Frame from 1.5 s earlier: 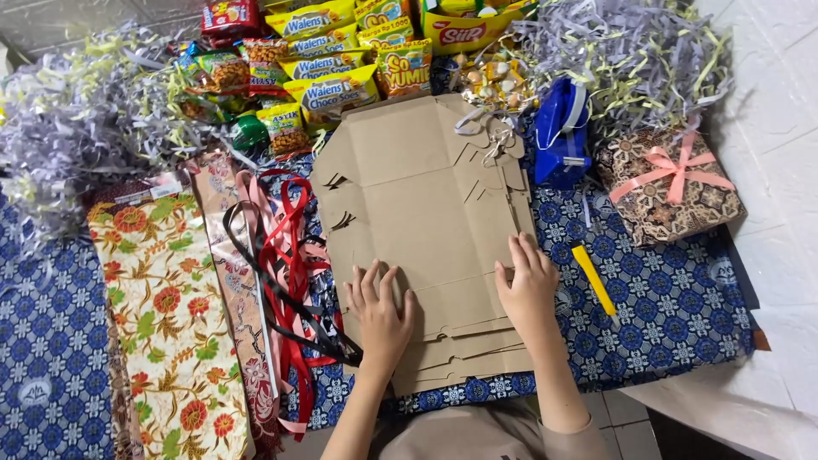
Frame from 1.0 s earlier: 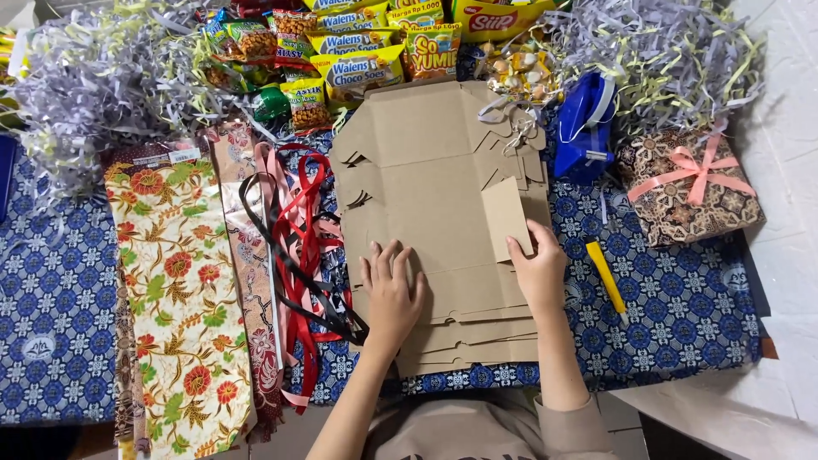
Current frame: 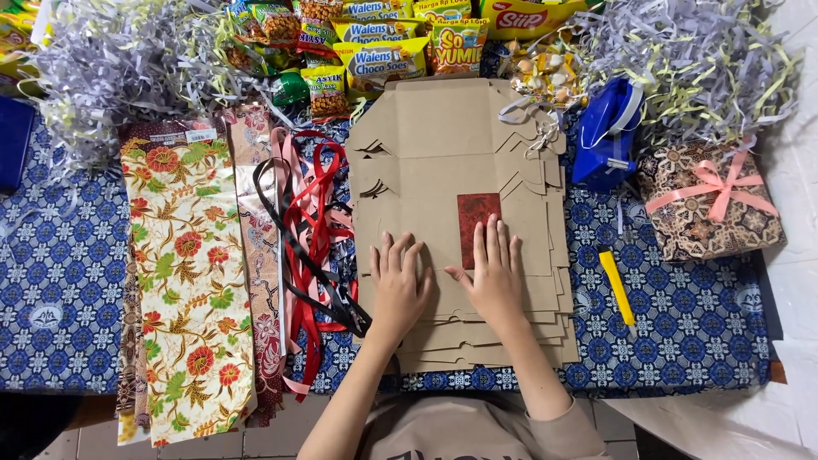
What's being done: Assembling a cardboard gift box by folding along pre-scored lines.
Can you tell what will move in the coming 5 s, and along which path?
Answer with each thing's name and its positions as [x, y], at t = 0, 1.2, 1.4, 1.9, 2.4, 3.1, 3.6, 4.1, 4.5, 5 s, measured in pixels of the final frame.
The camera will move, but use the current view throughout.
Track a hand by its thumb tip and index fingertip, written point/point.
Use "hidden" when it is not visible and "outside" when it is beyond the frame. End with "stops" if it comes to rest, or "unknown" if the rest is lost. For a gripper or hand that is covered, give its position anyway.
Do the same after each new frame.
left hand: [428, 272]/[422, 246] [406, 265]/[381, 232] [448, 270]/[428, 231] [461, 267]/[448, 229] [465, 268]/[454, 231] [465, 268]/[454, 232] unknown
right hand: [443, 268]/[477, 224] [451, 262]/[477, 226] [451, 264]/[476, 225] [455, 272]/[475, 226] [455, 271]/[475, 226] [455, 271]/[475, 226] [456, 271]/[475, 226] [459, 275]/[475, 228] [518, 254]/[515, 237] [539, 282]/[544, 272]

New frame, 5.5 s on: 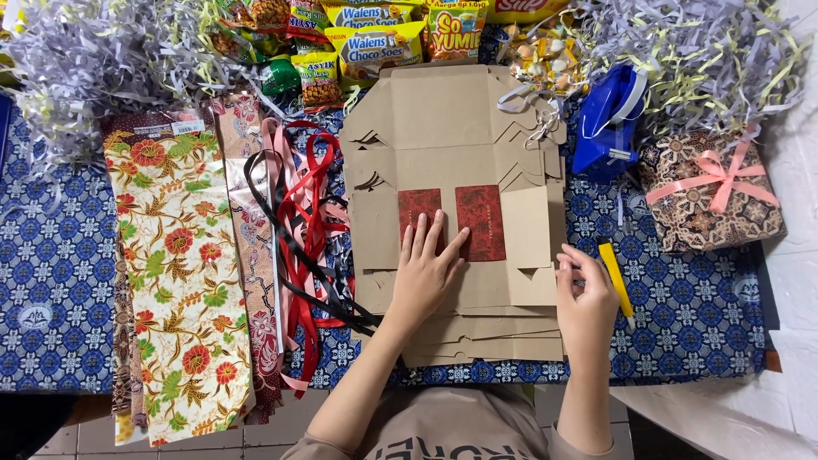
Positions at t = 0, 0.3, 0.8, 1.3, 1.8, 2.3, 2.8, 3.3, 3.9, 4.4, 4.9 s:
right hand: [566, 266]/[564, 248] [550, 275]/[552, 259] [513, 286]/[539, 250] [484, 283]/[483, 266] [467, 247]/[459, 224] [441, 258]/[435, 231] [441, 259]/[434, 233] [443, 259]/[439, 230] [427, 276]/[434, 231] [429, 274]/[435, 232] [437, 277]/[448, 245]

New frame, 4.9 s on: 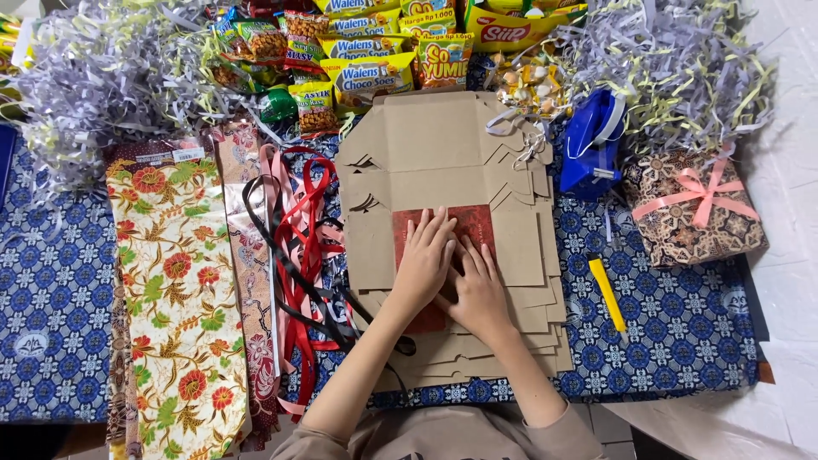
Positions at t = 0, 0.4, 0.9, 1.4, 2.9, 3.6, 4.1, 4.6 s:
left hand: [453, 243]/[455, 221] [452, 243]/[457, 224] [456, 248]/[454, 221] [456, 247]/[454, 220] [452, 254]/[441, 208] [377, 217]/[347, 192] [383, 216]/[356, 191] [425, 200]/[407, 177]
right hand: [432, 296]/[442, 265] [446, 288]/[455, 257] [508, 204]/[521, 182] [509, 195]/[522, 168] [443, 219]/[462, 179] stops

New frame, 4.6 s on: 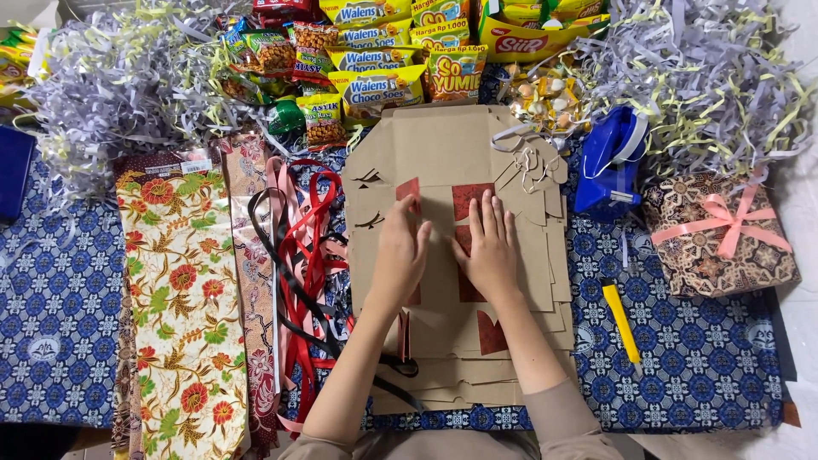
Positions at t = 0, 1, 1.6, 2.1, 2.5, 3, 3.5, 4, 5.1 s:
thin white paper shred: [532, 166] [532, 166] [532, 166] [523, 166] [555, 139] hidden hidden hidden hidden
left hand: [429, 223]/[411, 198] [457, 235]/[464, 204] [457, 247]/[463, 215] [455, 247]/[461, 213] [457, 246]/[461, 212] [456, 245]/[461, 211] [456, 245]/[460, 211] [454, 245]/[434, 203] [422, 209]/[396, 183]
right hand: [446, 239]/[472, 201] [463, 232]/[470, 202] [502, 243]/[495, 226] [496, 178]/[482, 167] [569, 146]/[563, 121] [515, 172]/[523, 150] [476, 166]/[472, 147] [453, 178]/[465, 154] [419, 197]/[465, 154]

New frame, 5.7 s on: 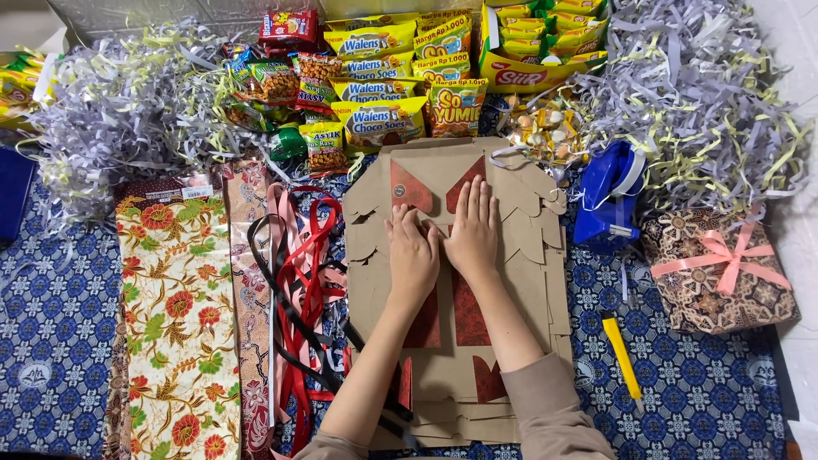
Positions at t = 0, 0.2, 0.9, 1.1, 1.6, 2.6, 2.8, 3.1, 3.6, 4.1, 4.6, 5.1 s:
brown cardboard box blank with red patterned outside: [440, 272] [442, 273] [441, 275] [442, 275] [442, 262] [441, 253] [446, 253] [449, 265] [438, 260] [442, 248] stops
left hand: [434, 229]/[415, 212] [438, 211]/[418, 190] [438, 210]/[421, 181] [438, 210]/[421, 180] [439, 197]/[424, 170] [411, 198]/[395, 171] [427, 212]/[410, 150] [418, 199]/[409, 169] [396, 174]/[385, 173] [398, 183]/[391, 162] [436, 198]/[431, 168] [440, 202]/[432, 169]
right hand: [431, 233]/[466, 185] [431, 220]/[466, 184] [439, 227]/[466, 183] [438, 225]/[466, 183] [438, 212]/[468, 174] [465, 193]/[473, 168] [476, 182]/[478, 164] [508, 198]/[517, 160] [491, 206]/[486, 203] [482, 188]/[486, 159] [472, 192]/[469, 163] [440, 194]/[458, 168]

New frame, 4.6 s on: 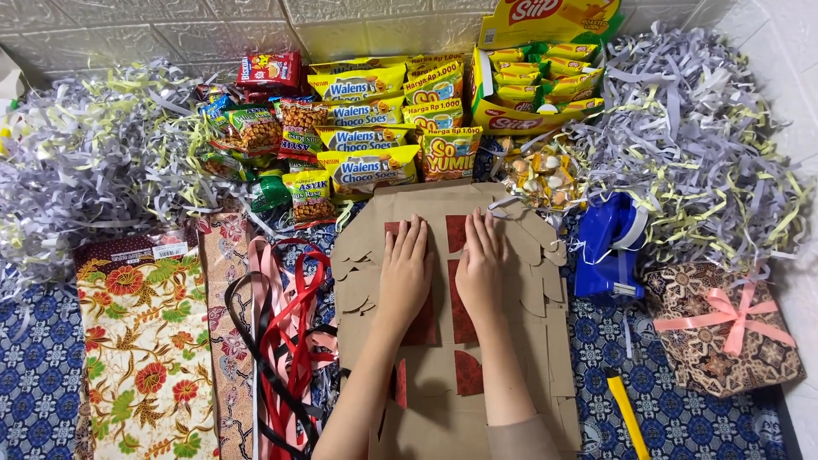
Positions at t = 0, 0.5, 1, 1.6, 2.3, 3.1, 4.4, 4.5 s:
right hand: [469, 247]/[465, 217] [436, 248]/[453, 220] [447, 247]/[451, 221] stops

